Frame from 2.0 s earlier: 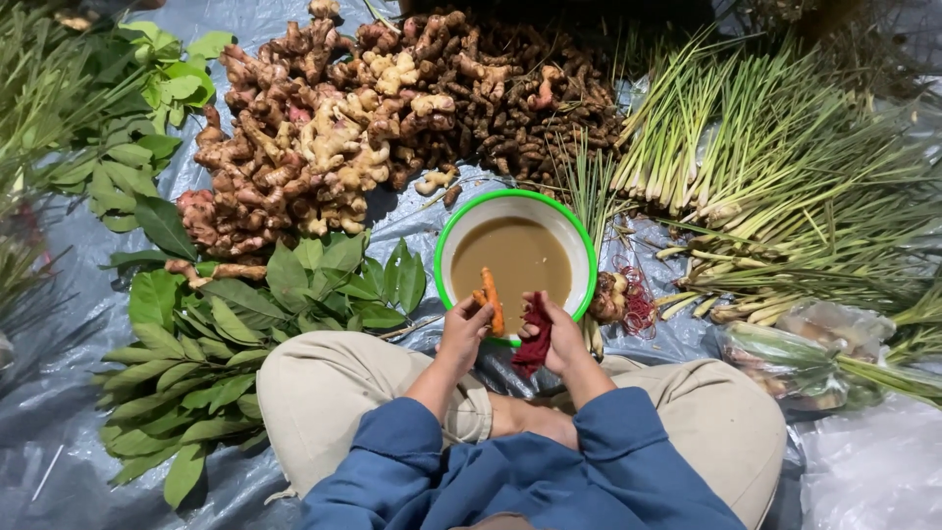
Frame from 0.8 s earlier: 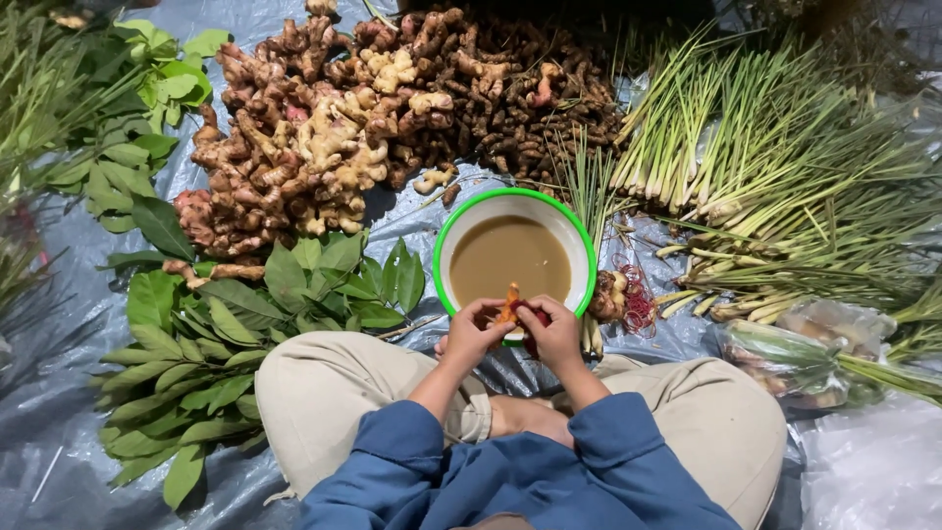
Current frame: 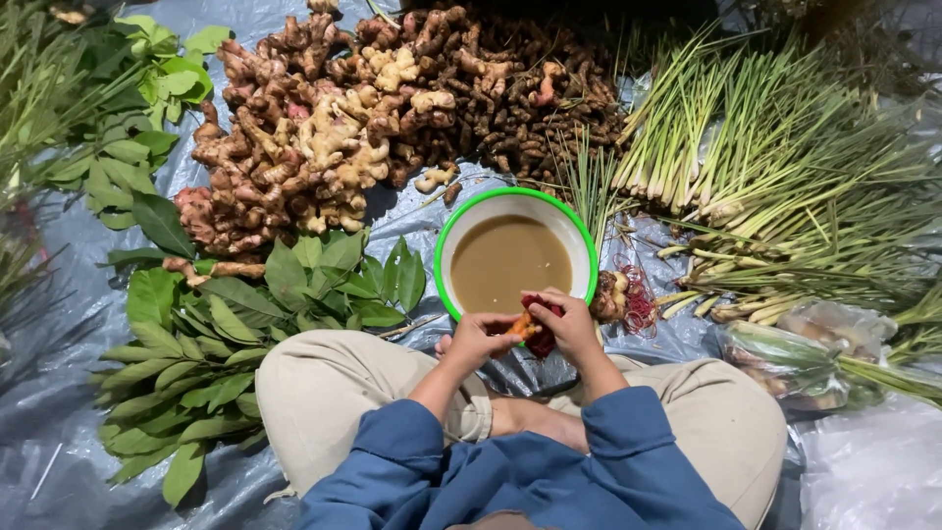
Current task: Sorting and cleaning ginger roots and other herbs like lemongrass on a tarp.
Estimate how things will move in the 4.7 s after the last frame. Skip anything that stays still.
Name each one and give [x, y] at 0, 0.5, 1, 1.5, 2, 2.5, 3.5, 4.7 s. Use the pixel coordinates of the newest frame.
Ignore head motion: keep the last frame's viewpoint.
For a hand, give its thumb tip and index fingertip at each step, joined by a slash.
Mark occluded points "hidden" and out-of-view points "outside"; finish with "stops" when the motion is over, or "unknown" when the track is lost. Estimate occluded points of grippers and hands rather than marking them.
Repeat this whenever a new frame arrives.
orange turmeric root: [523, 325] [521, 316] [527, 323] [513, 306] [507, 298] [506, 297] [505, 297] [515, 321]
left hand: [520, 340]/[518, 316] [518, 336]/[515, 311] [526, 345]/[520, 315] [519, 324]/[507, 299] [515, 318]/[501, 296] [513, 316]/[499, 296] [510, 315]/[499, 296] [523, 335]/[514, 306]
right hand: [526, 306]/[523, 293] [542, 294]/[534, 279] [542, 292]/[537, 285] [540, 293]/[537, 278] [525, 309]/[526, 305] [522, 311]/[517, 303] [517, 300]/[525, 312] [521, 304]/[519, 295]

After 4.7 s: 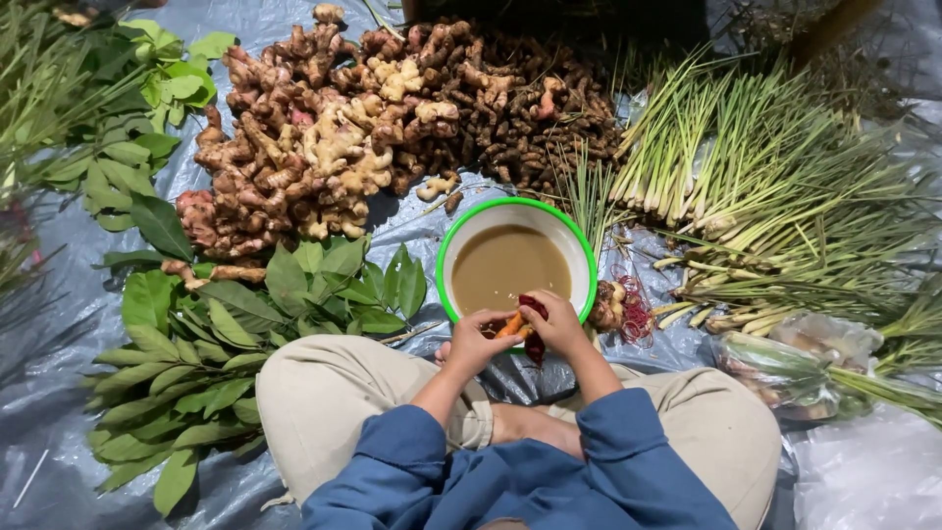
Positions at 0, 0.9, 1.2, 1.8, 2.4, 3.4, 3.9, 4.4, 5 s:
orange turmeric root: [514, 325] [516, 320] [525, 312] [522, 315] [516, 297] [517, 302] [541, 295] [522, 294] [518, 293]
dark red cloth: [533, 328] [544, 329] [549, 332] [538, 335] [535, 341] [538, 347] [546, 339] [538, 343] [530, 346]
left hand: [522, 340]/[513, 311] [522, 336]/[513, 310] [519, 330]/[513, 311] [520, 337]/[514, 314] [513, 326]/[507, 304] [518, 336]/[506, 308] [502, 324]/[451, 273] [516, 326]/[507, 301] [513, 329]/[504, 302]
right hand: [520, 309]/[517, 299] [528, 301]/[526, 297] [547, 287]/[538, 288] [536, 292]/[536, 272] [538, 291]/[539, 266] [517, 314]/[526, 307] [540, 296]/[551, 295] [516, 312]/[524, 301] [506, 316]/[512, 322]

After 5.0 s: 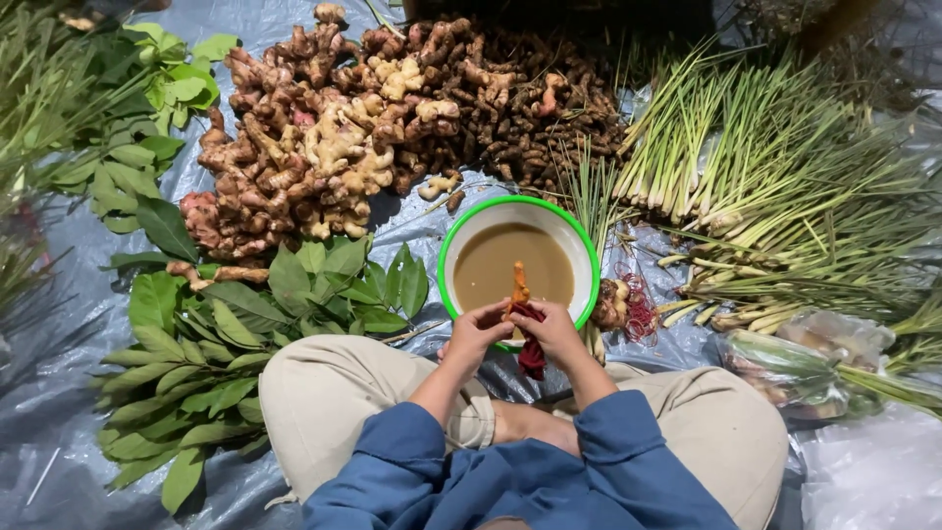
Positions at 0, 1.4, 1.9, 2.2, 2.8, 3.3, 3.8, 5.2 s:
orange turmeric root: [520, 291] [512, 297] [503, 297] [508, 296] [503, 297] [508, 300] [513, 302] [516, 311]
dark red cloth: [531, 344] [536, 338] [549, 348] [538, 333] [549, 339] [543, 335] [542, 327] [544, 339]
right hand: [507, 314]/[514, 321] [511, 311]/[520, 311] [525, 311]/[536, 308] [509, 317]/[520, 313] [524, 310]/[532, 305] [518, 308]/[530, 305] [516, 309]/[528, 306] [531, 305]/[528, 296]

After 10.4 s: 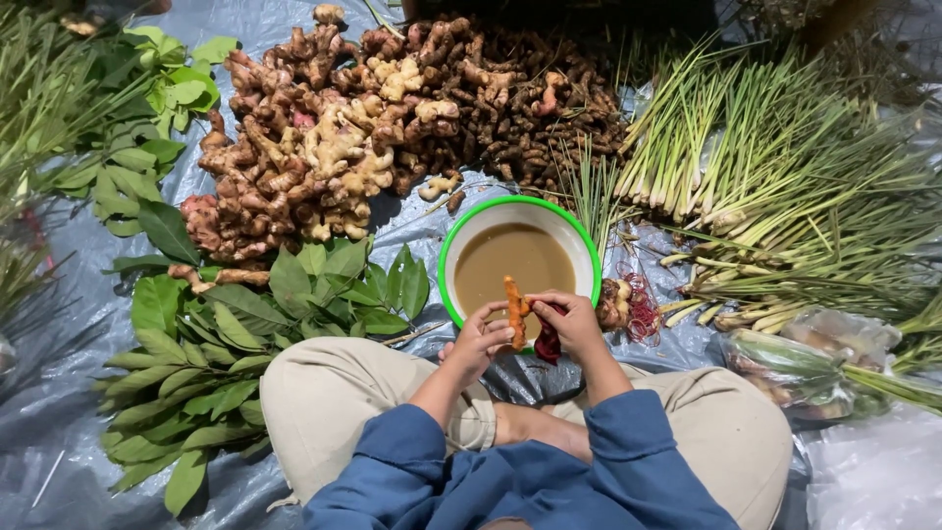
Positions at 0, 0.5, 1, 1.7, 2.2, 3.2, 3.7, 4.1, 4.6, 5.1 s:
orange turmeric root: [515, 311] [521, 313] [528, 329] [535, 327] [638, 297] [630, 287] stops
dark red cloth: [548, 342] [555, 334] [557, 340] [570, 344] [673, 327] [647, 318] [638, 323] [640, 313] [620, 270] [568, 349]
left hand: [513, 332]/[507, 300] [518, 335]/[514, 303] [520, 344]/[524, 316] [521, 345]/[526, 315] [509, 323]/[509, 298] [489, 318]/[499, 305] stops
right hand: [532, 306]/[528, 298] [544, 294]/[539, 289] [535, 302]/[531, 293] [542, 303]/[542, 294] [659, 275]/[668, 275] [628, 262]/[638, 269] [606, 261]/[619, 271] [617, 252]/[626, 271] [625, 261]/[618, 225] [566, 343]/[580, 287]

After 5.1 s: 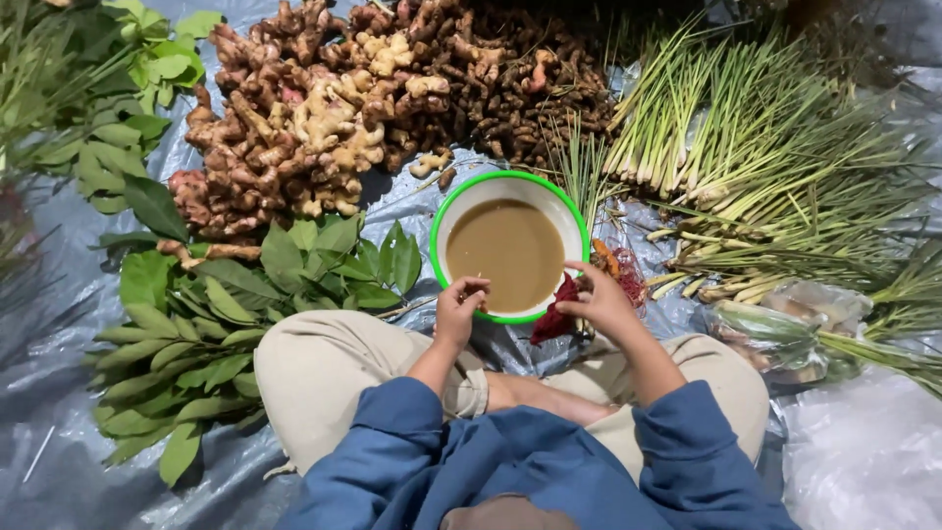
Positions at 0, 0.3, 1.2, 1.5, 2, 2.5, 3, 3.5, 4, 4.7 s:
dark red cloth: [556, 315] [558, 325] [518, 345] stops
clear plastic bag: hidden hidden hidden hidden hidden hidden hidden outside [708, 223] [554, 285]
left hand: [484, 293]/[487, 281] [469, 297]/[477, 273] [475, 299]/[478, 265] [475, 303]/[478, 270] [474, 306]/[478, 275] [474, 304]/[478, 275] [475, 306]/[481, 278] [471, 304]/[479, 276] [474, 299]/[485, 274] [467, 288]/[433, 260]
right hand: [555, 310]/[567, 257] [547, 333]/[565, 309] [531, 329]/[539, 322] [544, 335]/[557, 319] [599, 306]/[601, 300] [782, 319]/[790, 318] [871, 446]/[912, 460] [909, 440]/outside [690, 279]/[715, 254] [585, 294]/[589, 309]

